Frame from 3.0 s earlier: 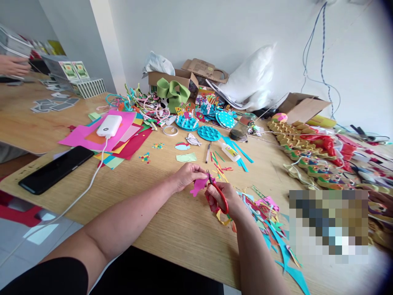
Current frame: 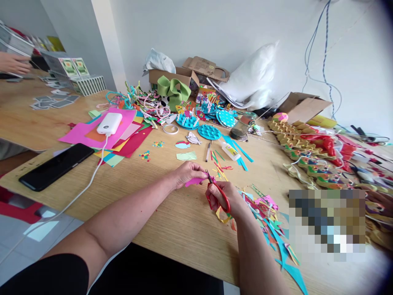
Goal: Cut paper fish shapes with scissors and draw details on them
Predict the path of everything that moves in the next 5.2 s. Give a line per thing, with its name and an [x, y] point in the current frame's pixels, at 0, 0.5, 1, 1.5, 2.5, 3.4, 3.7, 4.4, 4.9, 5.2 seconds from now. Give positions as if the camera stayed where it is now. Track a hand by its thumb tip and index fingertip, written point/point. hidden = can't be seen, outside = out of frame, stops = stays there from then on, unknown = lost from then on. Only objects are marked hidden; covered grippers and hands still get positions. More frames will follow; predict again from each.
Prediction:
red-handled scissors: [219, 191] [219, 191] [218, 191] [218, 191] [218, 190] [220, 183] [222, 183] [227, 185] stops
pink paper fish: [195, 181] [194, 181] [194, 181] [195, 180] [195, 179] [197, 182] [197, 185] [205, 177] [202, 174] [204, 170]
left hand: [211, 177]/[207, 177] [211, 177]/[207, 177] [210, 178]/[207, 178] [208, 177]/[207, 178] [208, 179]/[206, 179] [211, 176]/[206, 181] [211, 180]/[206, 185] [209, 180]/[206, 178] [205, 176]/[202, 174] [205, 172]/[203, 168]
right hand: [203, 187]/[209, 198] [206, 186]/[208, 197] [204, 187]/[208, 198] [204, 188]/[210, 199] [203, 190]/[210, 199] [205, 178]/[207, 178] [205, 180]/[208, 178] [215, 175]/[215, 176] [212, 178]/[212, 178] [215, 175]/[214, 176]

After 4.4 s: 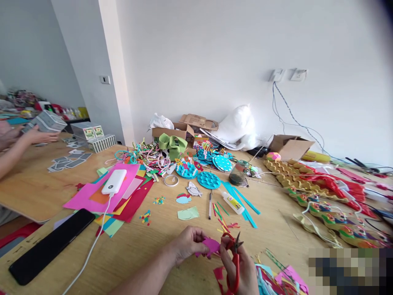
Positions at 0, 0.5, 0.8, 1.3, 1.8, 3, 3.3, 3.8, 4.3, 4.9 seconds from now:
pink paper fish: [210, 246] [206, 241] [208, 236] [209, 234] [207, 236] [199, 218] [205, 224] [215, 241] [215, 248] [212, 251]
left hand: [215, 252]/[211, 247] [209, 245]/[207, 240] [208, 242]/[207, 233] [208, 239]/[209, 228] [207, 240]/[207, 239] [197, 223]/[194, 226] [203, 228]/[202, 233] [215, 243]/[213, 242] [215, 245]/[210, 250] [213, 241]/[209, 246]
right hand: [220, 244]/[221, 243] [217, 247]/[218, 246] [220, 245]/[220, 243] [221, 243]/[221, 241] [218, 244]/[219, 243] [234, 248]/[232, 245] [225, 241]/[228, 240] [215, 245]/[218, 244] [219, 244]/[222, 245] [213, 245]/[218, 247]

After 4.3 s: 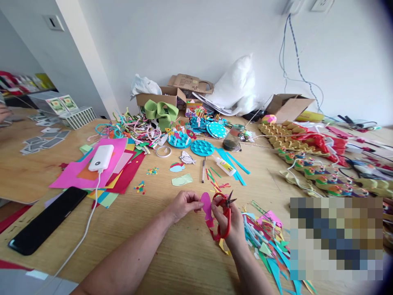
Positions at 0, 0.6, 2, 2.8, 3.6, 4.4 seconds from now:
red-handled scissors: [225, 213] [221, 214] [225, 212] [228, 209] [222, 211] [206, 219]
pink paper fish: [207, 206] [204, 209] [201, 200] [203, 199] [206, 199] [189, 179]
left hand: [207, 205]/[203, 208] [206, 202]/[202, 205] [202, 199]/[200, 201] [202, 198]/[200, 202] [204, 202]/[202, 205] [187, 183]/[186, 187]
right hand: [211, 203]/[214, 203] [205, 205]/[210, 205] [210, 203]/[213, 203] [212, 200]/[214, 199] [205, 205]/[208, 204] [197, 216]/[204, 215]

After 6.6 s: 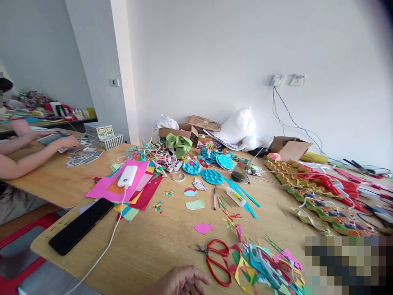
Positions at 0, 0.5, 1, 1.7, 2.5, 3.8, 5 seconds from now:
pink paper fish: [203, 228] [203, 228] [203, 228] [203, 228] [203, 228] [203, 227] [190, 193]
left hand: outside/[209, 284] outside/[221, 280] [201, 223]/[206, 215] [195, 219]/[196, 210] [194, 219]/[195, 214] [190, 220]/[194, 208] [182, 212]/[186, 202]

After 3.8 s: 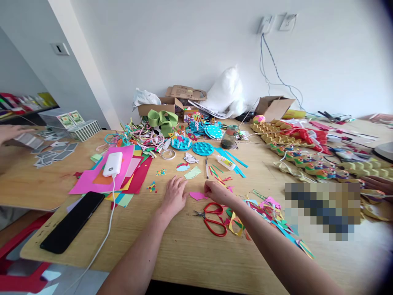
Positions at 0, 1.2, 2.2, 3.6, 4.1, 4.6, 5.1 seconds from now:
red-handled scissors: [211, 217] [211, 217] [211, 217] [218, 188] [228, 188] [231, 188] [226, 192]
pink paper fish: [198, 196] [183, 169] stops
light green paper piece: [192, 173] [192, 173] [194, 189] [186, 182] [212, 177] [216, 175] [208, 168]
left hand: [185, 192]/[188, 181] [177, 187]/[179, 177] [195, 193]/[192, 190] [190, 184]/[187, 179] [216, 178]/[212, 176] [209, 168]/[211, 176] [216, 174]/[212, 172]
right hand: [209, 193]/[205, 193] [191, 167]/[189, 166] [198, 183]/[198, 184] [213, 188]/[215, 186] [217, 186]/[224, 186] [221, 184]/[227, 184] [219, 185]/[218, 191]

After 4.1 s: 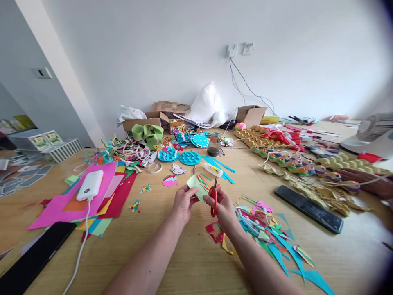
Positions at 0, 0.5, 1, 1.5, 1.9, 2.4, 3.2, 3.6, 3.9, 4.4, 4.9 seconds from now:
red-handled scissors: [214, 197] [218, 197] [212, 202] [209, 208] stops
light green paper piece: [197, 187] [202, 185] [192, 178] stops
left hand: [201, 188]/[198, 186] [193, 177]/[197, 186] [200, 183]/[197, 182] [200, 184]/[198, 182] [201, 184]/[198, 182] [201, 183]/[197, 183] [201, 184]/[198, 183] [202, 183]/[198, 182] [203, 187]/[198, 185] stops
right hand: [202, 196]/[211, 195] [207, 193]/[214, 193] [204, 195]/[205, 202] [198, 199]/[202, 211] stops

